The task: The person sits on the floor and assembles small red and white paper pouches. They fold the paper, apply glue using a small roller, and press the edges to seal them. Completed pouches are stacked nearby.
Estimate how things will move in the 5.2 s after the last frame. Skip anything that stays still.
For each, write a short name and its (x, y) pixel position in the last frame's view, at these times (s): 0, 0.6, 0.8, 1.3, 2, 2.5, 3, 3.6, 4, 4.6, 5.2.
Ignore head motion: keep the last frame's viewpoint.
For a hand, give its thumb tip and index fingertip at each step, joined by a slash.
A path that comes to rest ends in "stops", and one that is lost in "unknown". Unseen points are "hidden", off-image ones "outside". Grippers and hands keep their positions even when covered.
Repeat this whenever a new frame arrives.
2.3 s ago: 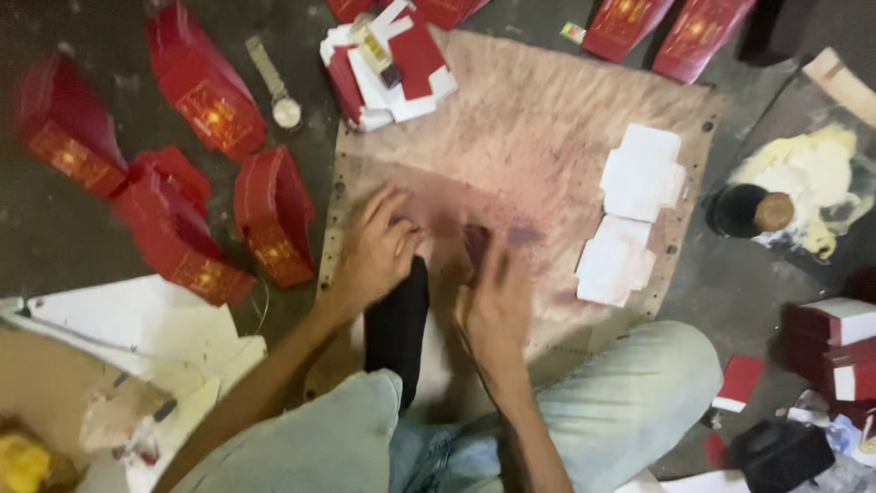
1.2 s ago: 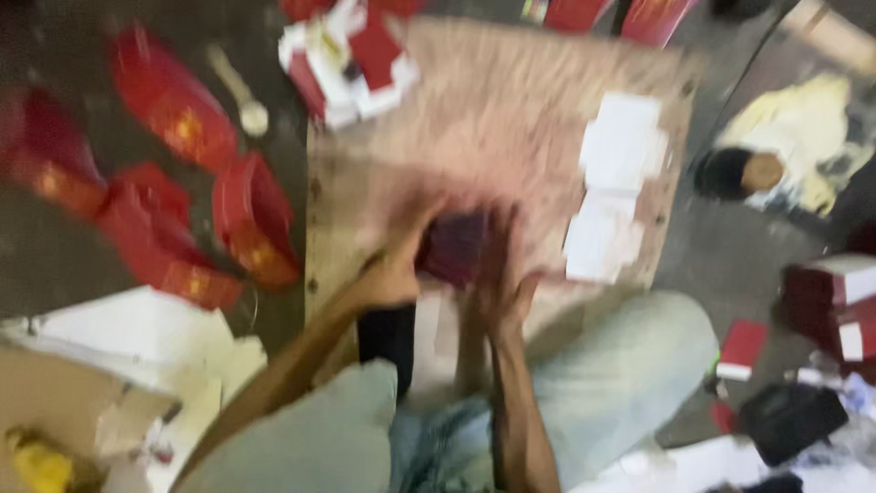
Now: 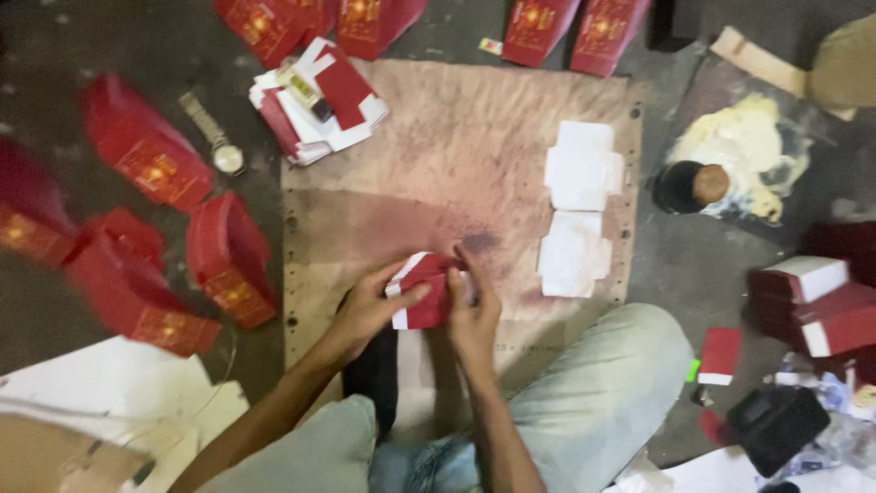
stack of red paper pouches: (424, 290) (415, 261) (414, 259) (417, 277) (387, 285) (419, 258) (426, 260) (407, 255) (419, 238) outside (463, 32)
left hand: (424, 287)/(420, 257) (425, 292)/(380, 211) (423, 283)/(390, 221) (399, 267)/(398, 247) (391, 287)/(389, 264) (424, 247)/(410, 226) (422, 232)/(408, 209) (394, 259)/(407, 249) (407, 239)/(420, 224) (465, 20)/(460, 8) outside
right hand: (454, 268)/(460, 244) (463, 284)/(450, 227) (434, 285)/(464, 238) (422, 288)/(472, 240) (414, 291)/(419, 253) (439, 224)/(458, 186) (490, 204)/(467, 212) (425, 251)/(431, 234) (426, 225)/(435, 195) (521, 192)/(570, 148) (525, 103)/(541, 74)

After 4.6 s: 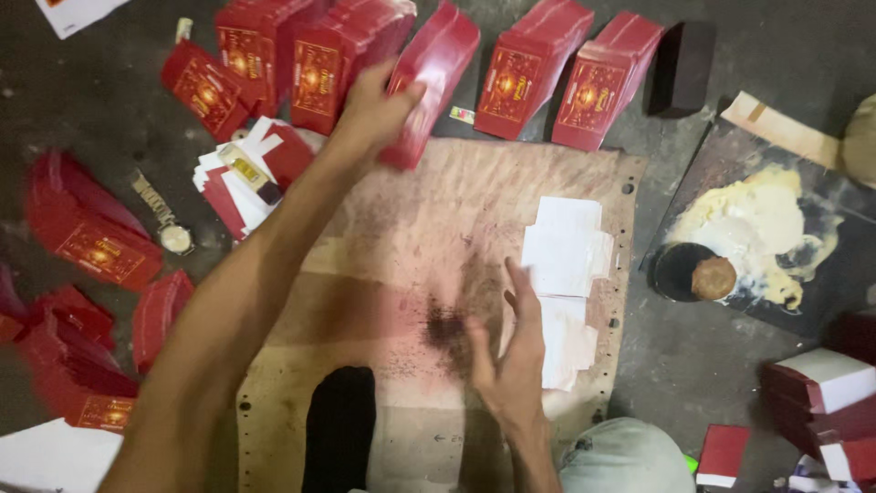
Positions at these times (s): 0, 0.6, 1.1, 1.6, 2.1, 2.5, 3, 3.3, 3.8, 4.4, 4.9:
stack of red paper pouches: (431, 82) (349, 196) stops
stack of red paper pouches: (345, 58) (345, 58) (410, 60) (381, 86) (399, 293) (399, 324) (414, 340) (418, 336) (390, 363) (407, 325) (407, 348)
left hand: (420, 96)/(417, 76) (432, 56)/(400, 16) (339, 157)/(322, 99) (337, 131)/(298, 76) (335, 346)/(316, 301) (366, 398)/(356, 360) (385, 394)/(394, 355) (365, 366)/(384, 340) (374, 367)/(383, 329) (364, 379)/(371, 331) (352, 360)/(368, 348)
right hand: (476, 323)/(538, 271) (480, 219)/(499, 187) outside/(419, 19) (337, 84)/(376, 36) (372, 387)/(409, 288) (385, 443)/(375, 431) (396, 376)/(406, 337) (390, 361)/(404, 327) (415, 367)/(392, 342) (378, 383)/(430, 291) (457, 360)/(471, 320)

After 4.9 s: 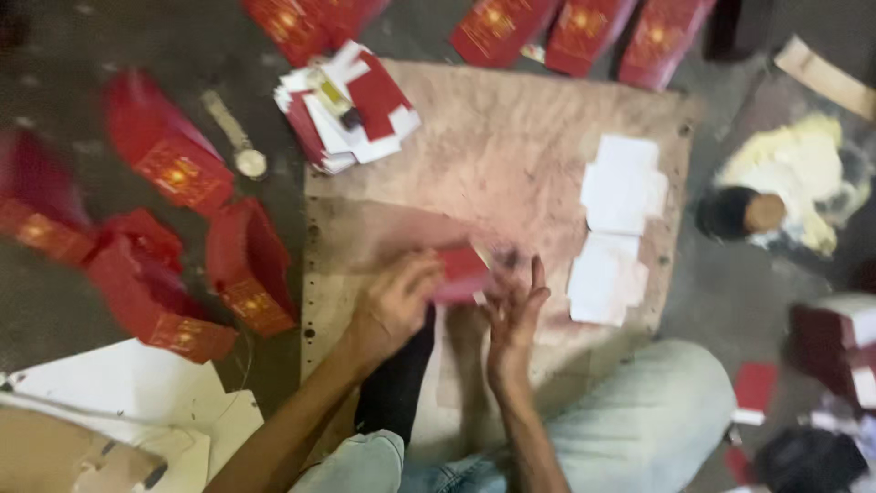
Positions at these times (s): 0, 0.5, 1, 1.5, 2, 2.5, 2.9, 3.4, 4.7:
stack of red paper pouches: (456, 274) (440, 273) (422, 282) (434, 274) (454, 262) (447, 263) (456, 259) (463, 262) (455, 276)
left hand: (422, 266)/(445, 249) (436, 301)/(431, 245) (431, 288)/(436, 245) (432, 297)/(433, 246) (441, 259)/(430, 236) (456, 255)/(443, 232) (457, 252)/(443, 237) (456, 245)/(450, 232) (447, 264)/(450, 247)
right hand: (527, 267)/(531, 238) (451, 291)/(489, 235) (452, 303)/(468, 246) (447, 312)/(458, 259) (460, 296)/(474, 260) (452, 299)/(471, 252) (444, 306)/(452, 269) (459, 298)/(484, 252) (455, 302)/(504, 248)

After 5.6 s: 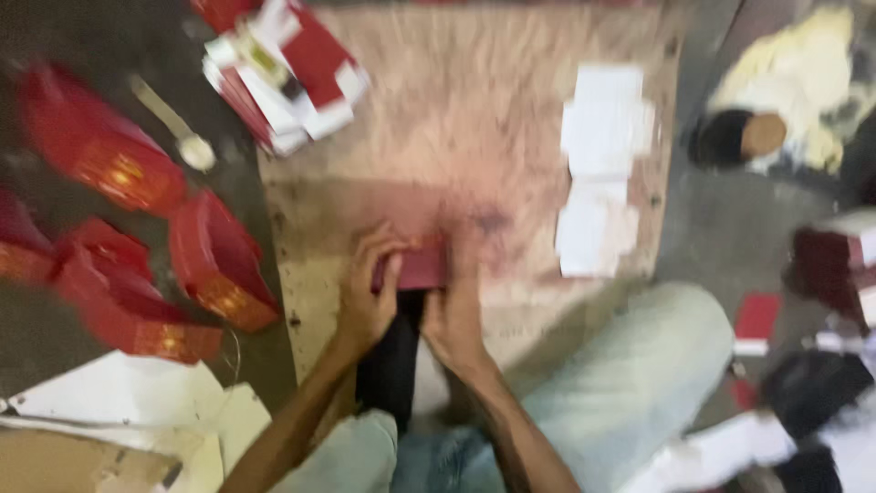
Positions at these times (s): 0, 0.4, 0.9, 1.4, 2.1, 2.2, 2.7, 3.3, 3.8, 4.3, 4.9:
stack of red paper pouches: (415, 264) (441, 260) (432, 259) (418, 262) (453, 175) (461, 161) (465, 150) (507, 140) (561, 102) (578, 106) (574, 108)
left hand: (390, 245)/(393, 232) (423, 269)/(425, 241) (412, 255)/(420, 234) (413, 252)/(408, 218) (398, 217)/(419, 173) (403, 210)/(425, 166) (408, 197)/(427, 157) (470, 158)/(477, 130) (558, 103)/(554, 88) (549, 121)/(577, 89) (553, 142)/(574, 112)
right hand: (425, 271)/(465, 216) (439, 259)/(462, 224) (430, 248)/(436, 225) (472, 226)/(474, 189) (492, 162)/(517, 108) (490, 154)/(516, 97) (500, 143)/(514, 106) (542, 172)/(563, 128) (544, 123)/(603, 79) (564, 119)/(641, 76) (569, 115)/(671, 58)

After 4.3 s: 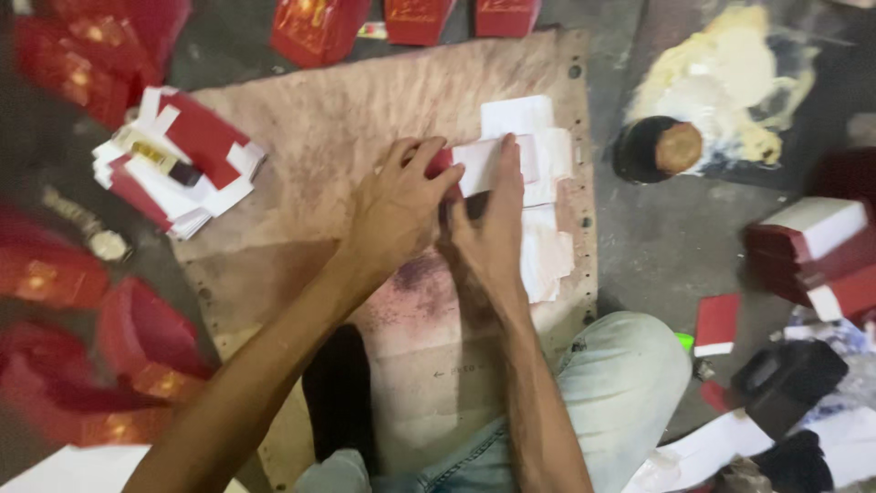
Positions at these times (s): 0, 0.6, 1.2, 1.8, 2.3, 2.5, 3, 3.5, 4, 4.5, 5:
stack of red paper pouches: (468, 167) (461, 174) (480, 171) (455, 187) (449, 203) (438, 195) (457, 197) (442, 186) (441, 193) (469, 176) (454, 183)
round black glue applicator with wooden knob: (658, 149) (658, 149) (775, 147) (590, 176) (507, 222) (516, 184) (638, 181) (496, 186) (518, 153) (586, 137) (541, 177)
left hand: (439, 188)/(459, 154) (445, 213)/(458, 180) (449, 203)/(473, 171) (452, 219)/(427, 148) (443, 222)/(431, 157) (450, 239)/(425, 176) (454, 227)/(439, 160) (450, 218)/(428, 142) (455, 230)/(433, 169) (453, 225)/(434, 158) (424, 213)/(466, 191)
right hand: (459, 181)/(529, 125) (462, 176)/(547, 111) (766, 119)/(792, 109) (554, 184)/(600, 142) (465, 204)/(507, 164) (496, 208)/(541, 168) (614, 180)/(641, 155) (483, 197)/(523, 154) (489, 181)/(531, 144) (566, 182)/(570, 142) (509, 186)/(538, 146)

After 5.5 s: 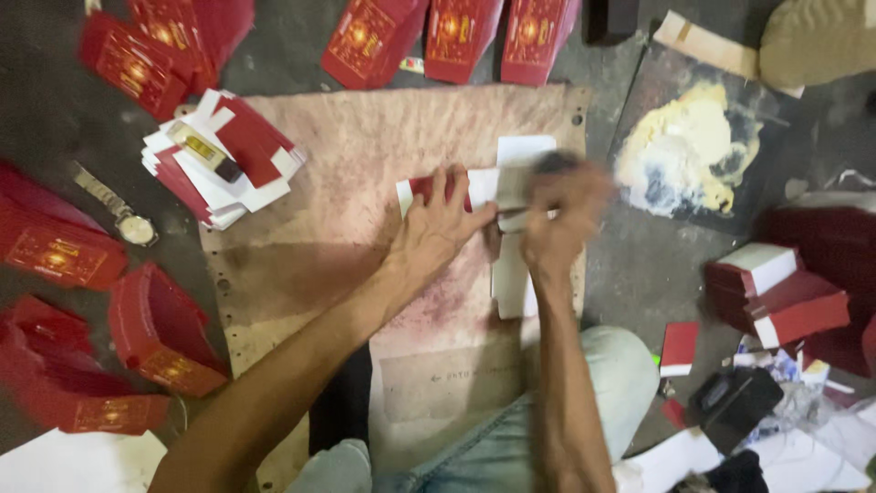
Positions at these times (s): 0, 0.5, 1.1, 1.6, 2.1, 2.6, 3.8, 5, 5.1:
stack of red paper pouches: (468, 190) (470, 198) (484, 220) (472, 227) (724, 229) (707, 228) (0, 24) (0, 24) hidden
smaller stack of red and white pouches: hidden hidden hidden hidden (615, 195) (607, 187) outside stops
round black glue applicator with wooden knob: (558, 178) (506, 172) (657, 196) (638, 191) stops
bunch of unfolded red and white paper blanks: (242, 148) (242, 148) (242, 148) (242, 148) (242, 148) (242, 148) (242, 148) (372, 346) (381, 326)
left hand: (460, 222)/(491, 200) (470, 234)/(458, 158) (458, 230)/(462, 215) (484, 249)/(481, 192) (507, 203)/(523, 168) (507, 211)/(515, 179) outside (327, 365)/(333, 340) (345, 374)/(349, 346)
right hand: (566, 174)/(608, 161) (496, 185)/(527, 152) (644, 191)/(693, 184) (497, 241)/(579, 179) (724, 254)/(733, 248) (710, 246)/(714, 240) unknown

